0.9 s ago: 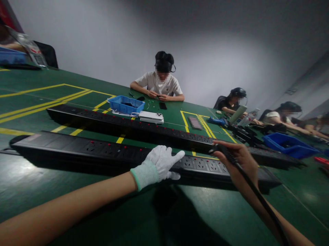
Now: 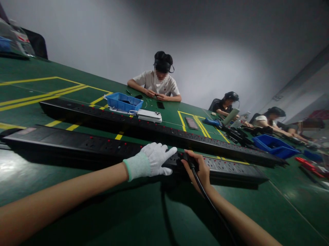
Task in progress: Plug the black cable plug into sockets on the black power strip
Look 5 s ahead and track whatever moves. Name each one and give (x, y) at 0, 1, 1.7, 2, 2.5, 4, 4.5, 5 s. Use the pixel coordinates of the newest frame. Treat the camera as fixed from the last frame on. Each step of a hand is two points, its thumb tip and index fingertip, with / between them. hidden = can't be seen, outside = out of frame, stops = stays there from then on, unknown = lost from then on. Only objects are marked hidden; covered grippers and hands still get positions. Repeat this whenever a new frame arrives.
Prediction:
left hand: (172, 170)/(174, 149) (174, 174)/(180, 158) (173, 175)/(181, 162) stops

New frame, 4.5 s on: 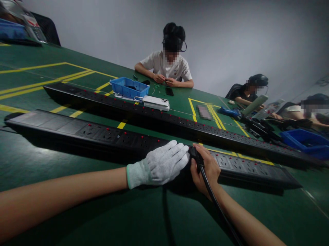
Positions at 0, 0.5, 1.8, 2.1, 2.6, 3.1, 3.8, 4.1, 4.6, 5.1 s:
black cable plug: (195, 155) (195, 155) (195, 155) (195, 155) (195, 155) (196, 154) (202, 139) (180, 147) (181, 155) (182, 152)
left hand: (179, 171)/(188, 158) (179, 169)/(188, 157) (179, 168)/(188, 157) (179, 168)/(188, 157) (179, 168)/(189, 157) (179, 167)/(188, 155) (168, 165)/(178, 143) (164, 164)/(169, 139) (160, 163)/(164, 137) (166, 164)/(171, 141)

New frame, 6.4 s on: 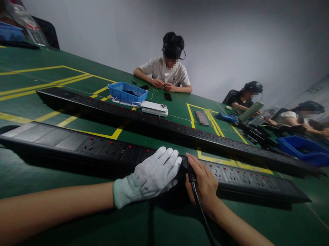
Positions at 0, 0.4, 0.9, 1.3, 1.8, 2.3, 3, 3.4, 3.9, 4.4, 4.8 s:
right hand: (188, 176)/(189, 158) (187, 176)/(190, 158) (188, 176)/(190, 158) (187, 177)/(190, 158) (188, 176)/(189, 158) (182, 180)/(189, 159) stops

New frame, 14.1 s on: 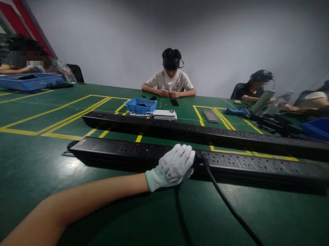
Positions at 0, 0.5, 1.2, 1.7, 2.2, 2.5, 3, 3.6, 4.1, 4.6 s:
black cable plug: (203, 158) (203, 158) (200, 156) (198, 155) (200, 156) (200, 154) (218, 135) (184, 151) stops
left hand: (191, 170)/(194, 153) (191, 169)/(194, 152) (191, 168)/(193, 152) (192, 168)/(179, 146) (192, 169)/(180, 145) (191, 169)/(179, 146) (190, 170)/(180, 146) (182, 170)/(173, 147) (181, 168)/(173, 147) (181, 166)/(173, 146)

